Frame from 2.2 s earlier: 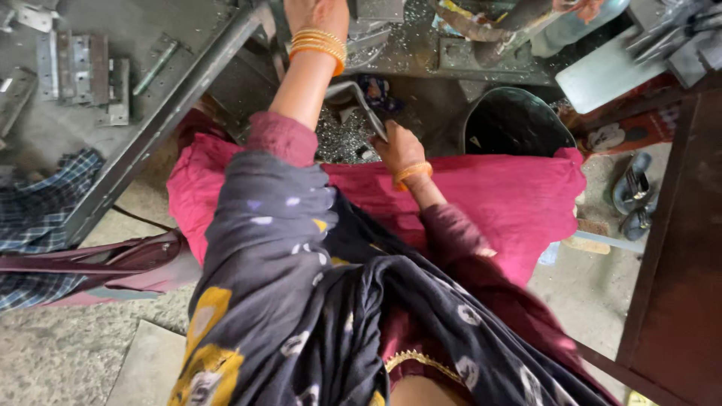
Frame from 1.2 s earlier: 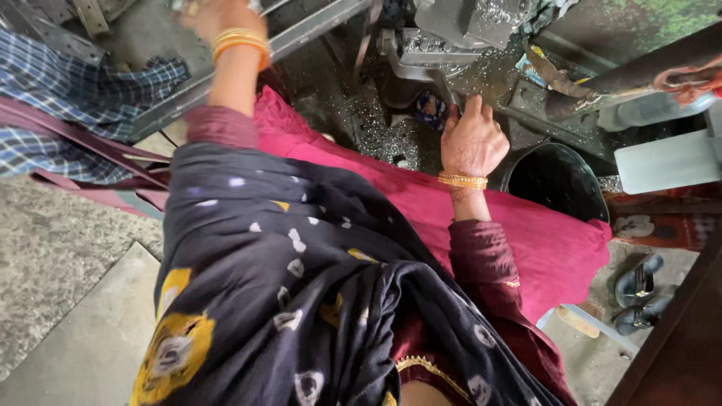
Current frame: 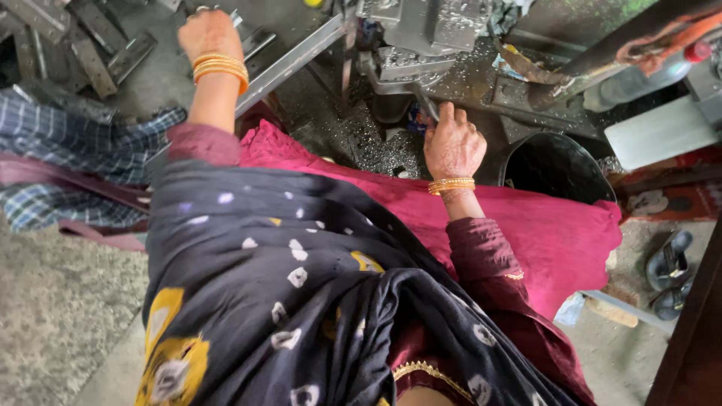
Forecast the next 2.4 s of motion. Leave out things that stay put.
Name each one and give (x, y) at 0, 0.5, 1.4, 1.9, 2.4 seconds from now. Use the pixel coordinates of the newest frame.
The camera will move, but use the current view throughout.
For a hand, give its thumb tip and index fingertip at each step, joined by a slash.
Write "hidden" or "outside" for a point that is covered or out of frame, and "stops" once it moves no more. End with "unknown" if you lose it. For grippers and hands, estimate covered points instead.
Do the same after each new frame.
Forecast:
bent metal lever handle: (426, 104) (423, 104) (422, 116) (415, 131) (417, 115)
left hand: (216, 25)/(217, 29) (396, 19)/(396, 10) (400, 28)/(402, 19) unknown
right hand: (431, 130)/(445, 114) (431, 129)/(444, 115) (414, 142)/(433, 144) (410, 149)/(429, 148) (414, 144)/(430, 142)

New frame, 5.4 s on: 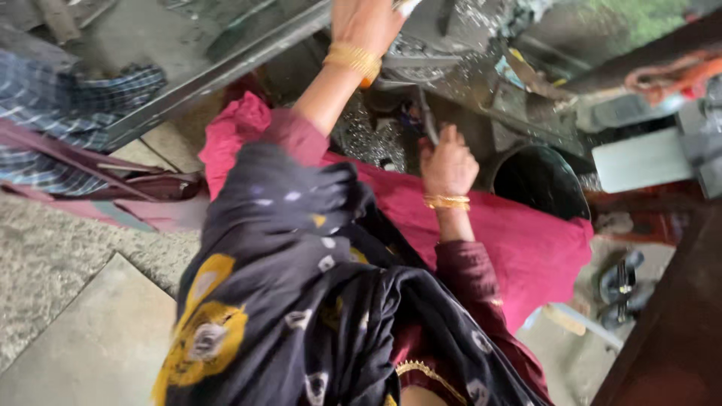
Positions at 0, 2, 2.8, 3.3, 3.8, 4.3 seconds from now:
left hand: (400, 7)/(393, 4) (431, 5)/(430, 2) outside outside unknown
right hand: (426, 142)/(447, 129) (417, 133)/(434, 136) (415, 145)/(430, 147) (414, 140)/(430, 145) (417, 138)/(437, 145) (428, 149)/(443, 135)

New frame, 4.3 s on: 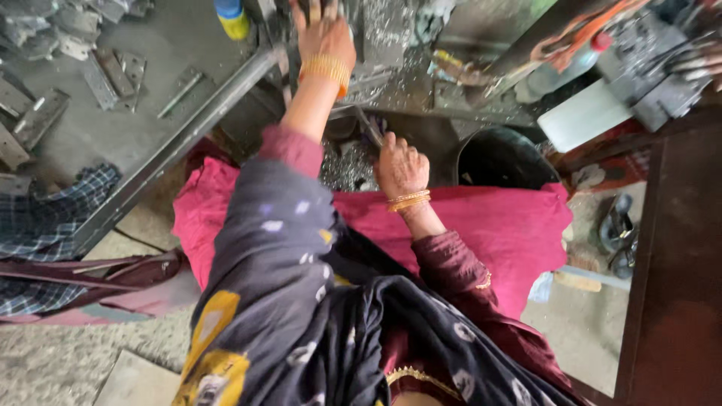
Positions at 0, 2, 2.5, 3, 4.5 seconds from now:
bent metal lever handle: (370, 127) (374, 123) (369, 139) (365, 130) (365, 106)
right hand: (382, 158)/(391, 142) (373, 148)/(391, 149) (366, 160)/(380, 156) (369, 151)/(384, 148) (374, 119)/(387, 113)

